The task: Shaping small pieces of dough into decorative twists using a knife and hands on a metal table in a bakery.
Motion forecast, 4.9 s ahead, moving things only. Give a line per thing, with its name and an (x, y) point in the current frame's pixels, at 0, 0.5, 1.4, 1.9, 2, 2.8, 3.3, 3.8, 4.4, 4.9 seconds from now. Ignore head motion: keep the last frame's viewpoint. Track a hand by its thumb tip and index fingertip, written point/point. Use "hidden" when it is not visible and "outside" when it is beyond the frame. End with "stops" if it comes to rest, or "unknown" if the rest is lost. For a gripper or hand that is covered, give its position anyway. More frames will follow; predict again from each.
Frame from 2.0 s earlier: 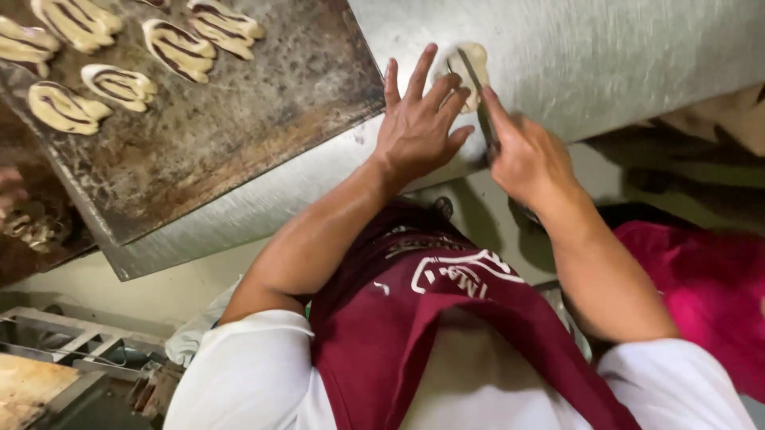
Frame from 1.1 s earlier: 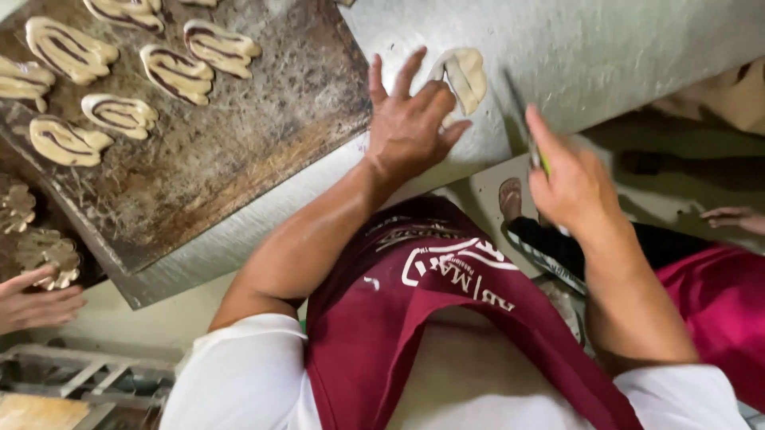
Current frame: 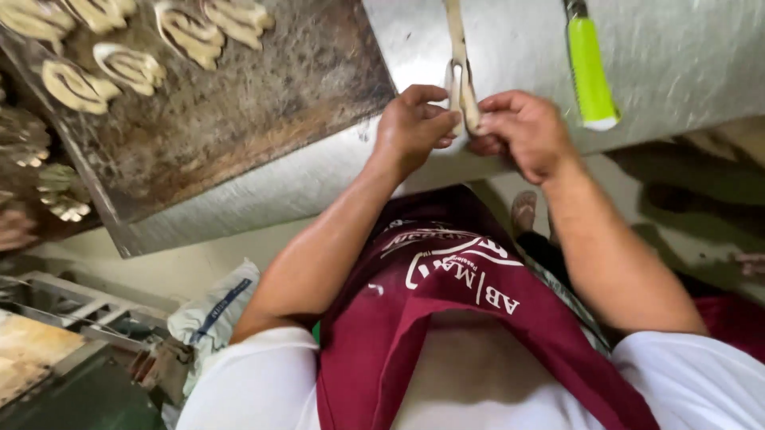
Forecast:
filled dough piece: (461, 74) (462, 84) (418, 91) outside outside outside stops
filled dough piece: hidden hidden hidden hidden hidden hidden hidden outside (456, 75) (474, 63)
left hand: (455, 119)/(443, 99) (483, 140)/(440, 109) (390, 91)/(388, 61) outside outside (143, 19)/outside (319, 108)/(315, 91) (386, 152)/(381, 134) (512, 114)/(493, 83) (527, 125)/(490, 50)
right hand: (486, 121)/(485, 106) (457, 16)/(462, 15) (436, 102)/(440, 76) outside outside outside outside outside (421, 49)/(434, 22) (576, 61)/outside

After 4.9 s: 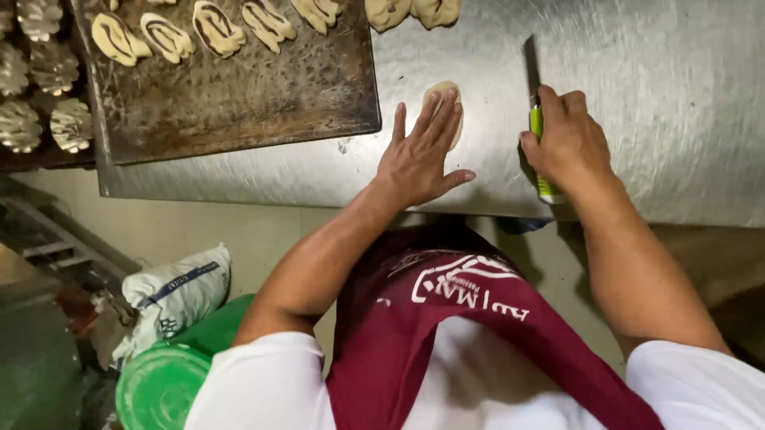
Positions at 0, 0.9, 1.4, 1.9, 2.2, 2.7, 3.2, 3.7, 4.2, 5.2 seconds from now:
green-handled knife: (537, 119) (433, 204) (443, 185) (517, 151) (554, 107) stops
filled dough piece: (445, 112) (444, 121) (448, 115) (442, 97) (443, 95) (442, 127) (442, 134) (433, 158) (265, 125) (140, 98)
left hand: (476, 176)/(460, 106) (409, 171)/(421, 125) (429, 163)/(440, 139) (441, 34)/(445, 31) (432, 146)/(421, 112) (419, 162)/(417, 150) (418, 139)/(413, 122) (441, 154)/(421, 132) (218, 123)/(214, 94) (166, 75)/(127, 22)
right hand: (525, 135)/(544, 89) (423, 178)/(435, 138) (436, 166)/(446, 120) (516, 168)/(511, 118) (469, 143)/(472, 119) (430, 167)/(435, 161) (462, 77)/(473, 77) (458, 178)/(458, 166) (259, 139)/(261, 114) unknown

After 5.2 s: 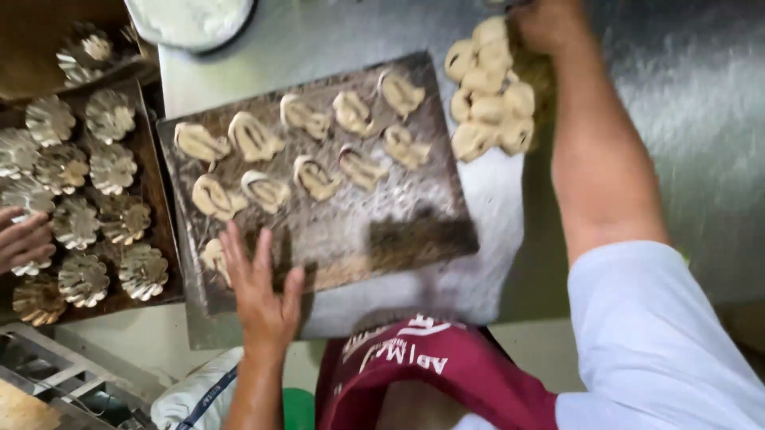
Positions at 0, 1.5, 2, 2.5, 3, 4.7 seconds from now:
green-handled knife: (651, 233) (651, 233) (616, 296) (535, 323) (548, 311) (629, 210)
left hand: (296, 271)/(262, 232) (545, 324)/(554, 280) (528, 301)/(525, 258) (516, 318)/(514, 276) (541, 303)/(533, 272) (547, 313)/(516, 288)

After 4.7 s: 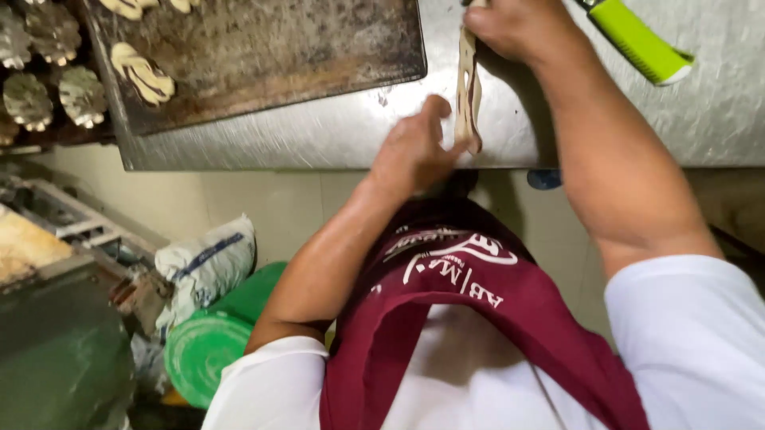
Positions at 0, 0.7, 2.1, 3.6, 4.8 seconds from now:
green-handled knife: (612, 17) (612, 17) hidden (619, 12) (440, 156)
filled dough piece: (469, 90) (435, 110) (194, 54) stops
left hand: (471, 138)/(445, 111) (418, 95)/(416, 71) (264, 75)/(243, 30) (505, 166)/(502, 86) (482, 145)/(480, 110)
right hand: (482, 12)/(488, 15) (451, 132)/(457, 111) outside (618, 43)/outside (487, 171)/(494, 110)

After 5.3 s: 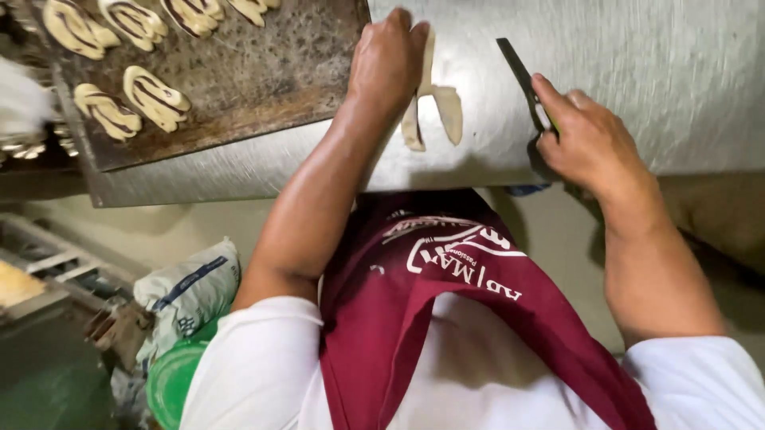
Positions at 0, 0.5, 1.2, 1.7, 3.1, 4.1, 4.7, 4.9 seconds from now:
green-handled knife: (545, 117) (603, 41) (603, 41) (603, 41) (603, 41) (603, 41) (563, 42) (527, 123)
filled dough piece: (433, 93) (428, 87) (436, 125) (441, 156) (209, 75) stops
filled dough piece: hidden hidden hidden hidden hidden (431, 78) (442, 91) (440, 94)
left hand: (423, 28)/(411, 26) (401, 125)/(399, 123) (420, 160)/(398, 139) (430, 154)/(425, 135) (258, 105)/(227, 46) (460, 147)/(459, 103) (466, 161)/(455, 84) (422, 124)/(412, 73)
right hand: (541, 141)/(538, 76) (466, 118)/(461, 104) unknown

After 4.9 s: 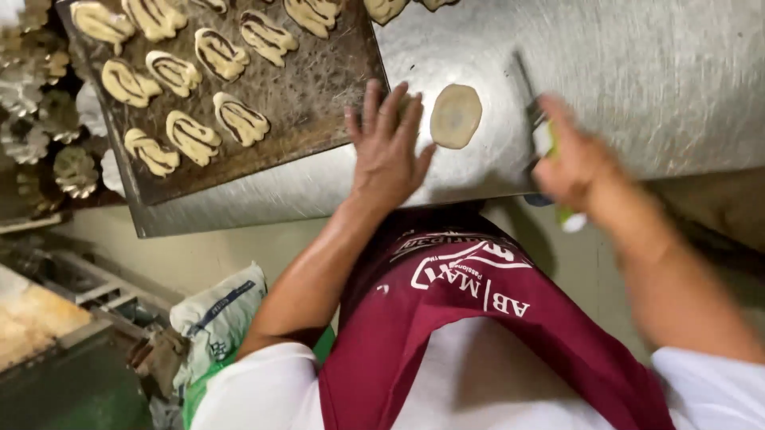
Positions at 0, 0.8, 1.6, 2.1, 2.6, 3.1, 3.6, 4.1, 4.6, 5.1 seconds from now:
green-handled knife: (545, 137) (492, 204) (584, 67) (613, 48) stops
filled dough piece: (455, 116) (449, 117) (462, 90) (444, 104) (450, 109) (474, 146) (285, 121) (255, 108) (266, 76) (266, 76)
left hand: (440, 145)/(427, 99) (445, 172)/(447, 138) (458, 85)/(428, 74) (444, 142)/(439, 132) (456, 156)/(425, 133) (455, 143)/(448, 132) (305, 109)/(296, 96) (308, 146)/(295, 87) (318, 126)/(276, 76) (266, 113)/(265, 105)
right hand: (547, 158)/(549, 92) (486, 219)/(480, 158) (558, 110)/(551, 76) (476, 139)/(471, 134) (447, 55)/(441, 52) (488, 160)/(485, 146) (355, 139)/(363, 114) (327, 115)/(319, 101) outside (364, 48)/(351, 43)

